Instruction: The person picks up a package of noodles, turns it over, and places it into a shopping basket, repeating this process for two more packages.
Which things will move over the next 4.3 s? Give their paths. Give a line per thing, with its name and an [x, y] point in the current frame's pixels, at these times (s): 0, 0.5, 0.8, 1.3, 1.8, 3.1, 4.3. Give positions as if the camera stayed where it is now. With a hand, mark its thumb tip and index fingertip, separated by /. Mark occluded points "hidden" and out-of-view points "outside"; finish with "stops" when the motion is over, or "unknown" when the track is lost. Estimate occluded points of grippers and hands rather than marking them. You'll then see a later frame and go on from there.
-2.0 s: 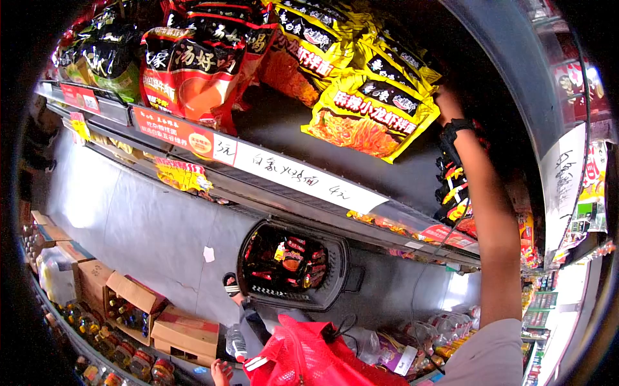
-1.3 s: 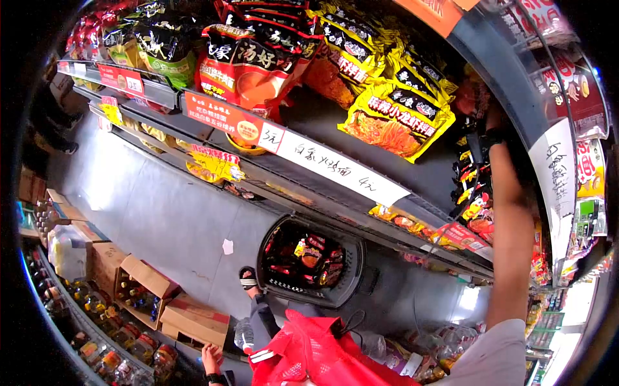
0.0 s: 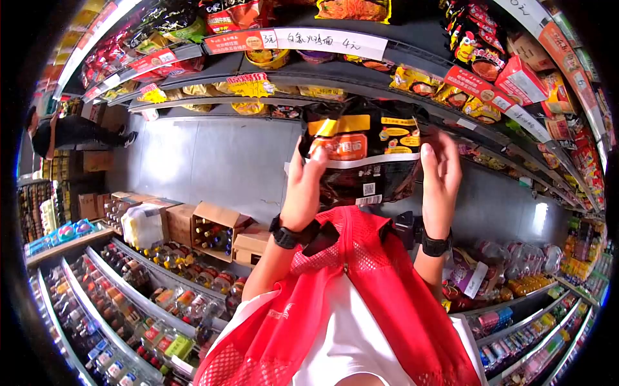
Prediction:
black instant noodle packet: [362, 152] [422, 169] [446, 176] [465, 183] [458, 180] [460, 184] [444, 188]
left hand: [321, 150]/[326, 136] [367, 158]/[380, 168] [401, 158]/[403, 166] [414, 172]/[406, 188] [426, 198]/[423, 192] [425, 217]/[423, 192] [405, 201]/[405, 207]
right hand: [426, 146]/[433, 131] [480, 160]/[461, 150] [492, 164]/[481, 163] [513, 168]/[505, 172] [493, 171]/[495, 151] [499, 177]/[490, 155] [485, 169]/[477, 152]

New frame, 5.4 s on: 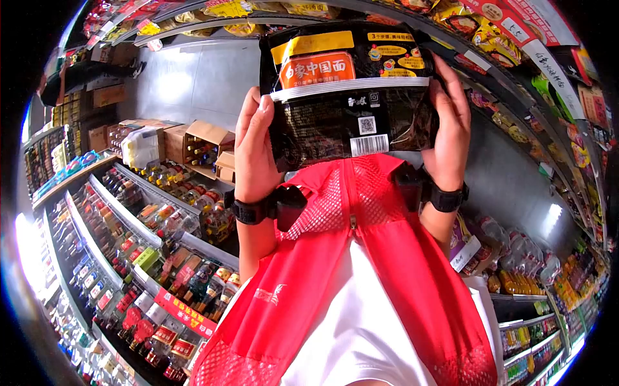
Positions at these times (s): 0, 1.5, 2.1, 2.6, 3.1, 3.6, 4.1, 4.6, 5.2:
black instant noodle packet: [348, 95] [337, 83] [348, 78] [346, 73] [357, 70] [321, 62] [317, 62] [331, 73] [404, 83]
left hand: [263, 105]/[267, 86] [288, 127]/[252, 86] [257, 87]/[266, 71] [261, 94]/[266, 89] [295, 117]/[261, 71] [272, 120]/[220, 72] [257, 117]/[211, 78] [268, 158]/[218, 97] [284, 116]/[291, 113]
right hand: [438, 84]/[431, 58] [427, 74]/[417, 39] [434, 71]/[427, 38] [413, 79]/[416, 46] [409, 84]/[421, 49] outside outside outside/[449, 371] [422, 89]/[422, 81]

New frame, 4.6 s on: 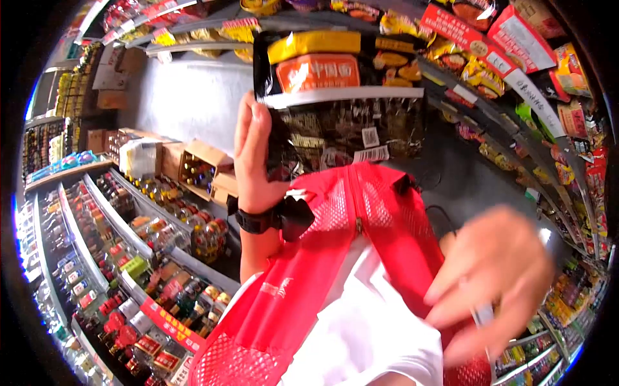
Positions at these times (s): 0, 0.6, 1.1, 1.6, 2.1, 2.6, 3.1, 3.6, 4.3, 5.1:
black instant noodle packet: [340, 101] [399, 116] [377, 125] stops
left hand: [288, 165]/[261, 102] [292, 138]/[298, 136] [266, 214]/[271, 208] [85, 146]/[109, 124] [57, 182]/[72, 156] [54, 202]/[64, 178] [51, 202]/[58, 181] [132, 61]/[151, 55] [273, 174]/[276, 175] [240, 35]/[254, 34]
right hand: [493, 324]/[469, 311] [415, 119]/[416, 112] [383, 129]/[388, 126] [124, 122]/[151, 99] unknown

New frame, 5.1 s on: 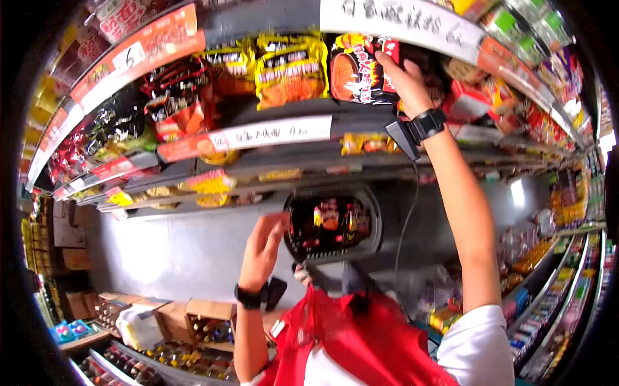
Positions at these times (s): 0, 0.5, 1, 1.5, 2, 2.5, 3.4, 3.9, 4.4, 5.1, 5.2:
black instant noodle packet: [364, 69] [322, 295] [320, 286] [290, 307] [311, 298] [299, 286] [268, 315] [264, 310] [267, 326] [286, 325] [284, 325]
left hand: [279, 227]/[284, 218] [303, 299]/[294, 277] [276, 319]/[251, 306] [255, 314]/[257, 294] [273, 305]/[274, 279] [265, 312]/[251, 293] [217, 334]/[217, 326] [213, 321]/[212, 315] [211, 345]/[212, 341] [220, 337]/[223, 330] [216, 337]/[224, 331]
right hand: [377, 59]/[379, 60] [358, 282]/[361, 270] [354, 301]/[348, 289] outside outside outside [332, 284]/[336, 284] [343, 293]/[340, 288] [348, 294]/[347, 289] [368, 296]/[364, 296] [370, 297]/[366, 297]

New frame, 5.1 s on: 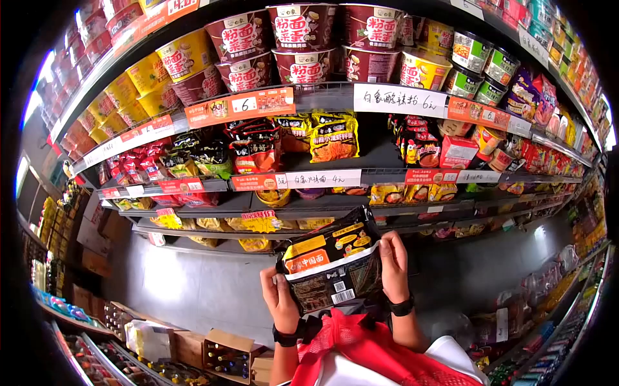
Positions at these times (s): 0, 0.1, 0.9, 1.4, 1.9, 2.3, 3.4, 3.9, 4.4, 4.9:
black instant noodle packet: [331, 262] [330, 261] [321, 265] [316, 272] [324, 277] [324, 279] [334, 275] [332, 278] [331, 277] [338, 273]
left hand: [279, 275]/[283, 271] [277, 273]/[283, 272] [269, 275]/[274, 274] [261, 280]/[266, 285] [265, 284]/[274, 289] [267, 286]/[275, 290] [275, 283]/[279, 290] [277, 283]/[281, 292] [275, 284]/[280, 292] [279, 277]/[284, 287]
right hand: [382, 240]/[381, 246] [384, 240]/[382, 247] [372, 247]/[372, 250] [367, 250]/[367, 254] [378, 253]/[377, 255] [378, 253]/[380, 258] [391, 256]/[384, 250] [389, 259]/[385, 259] [385, 257]/[382, 256] [393, 254]/[391, 256]

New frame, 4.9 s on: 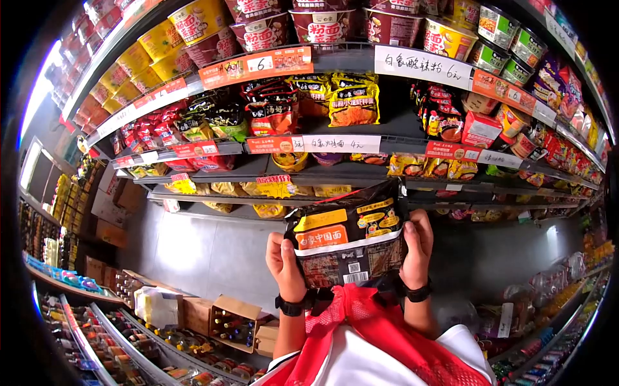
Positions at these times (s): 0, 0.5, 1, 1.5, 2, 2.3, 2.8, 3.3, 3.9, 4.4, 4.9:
black instant noodle packet: [348, 239] [346, 238] [346, 239] [359, 236] [376, 237] [400, 262] [393, 241] [358, 228] stops
left hand: [285, 239]/[290, 250] [280, 242]/[284, 252] [274, 247]/[279, 257] [288, 246]/[295, 253] [335, 234]/[341, 240] [367, 272]/[370, 273] [361, 316]/[363, 316] [381, 365]/[384, 364] [355, 291]/[357, 290] [340, 324]/[343, 325] [338, 326]/[341, 326]
right hand: [408, 223]/[406, 225] [406, 221]/[405, 229] [401, 218]/[400, 226] [418, 212]/[411, 201] [410, 217]/[410, 212] [412, 247]/[418, 250] [398, 242]/[401, 240] [366, 230]/[362, 228] [411, 199]/[410, 201] [405, 87]/[404, 79] [434, 130]/[434, 108]

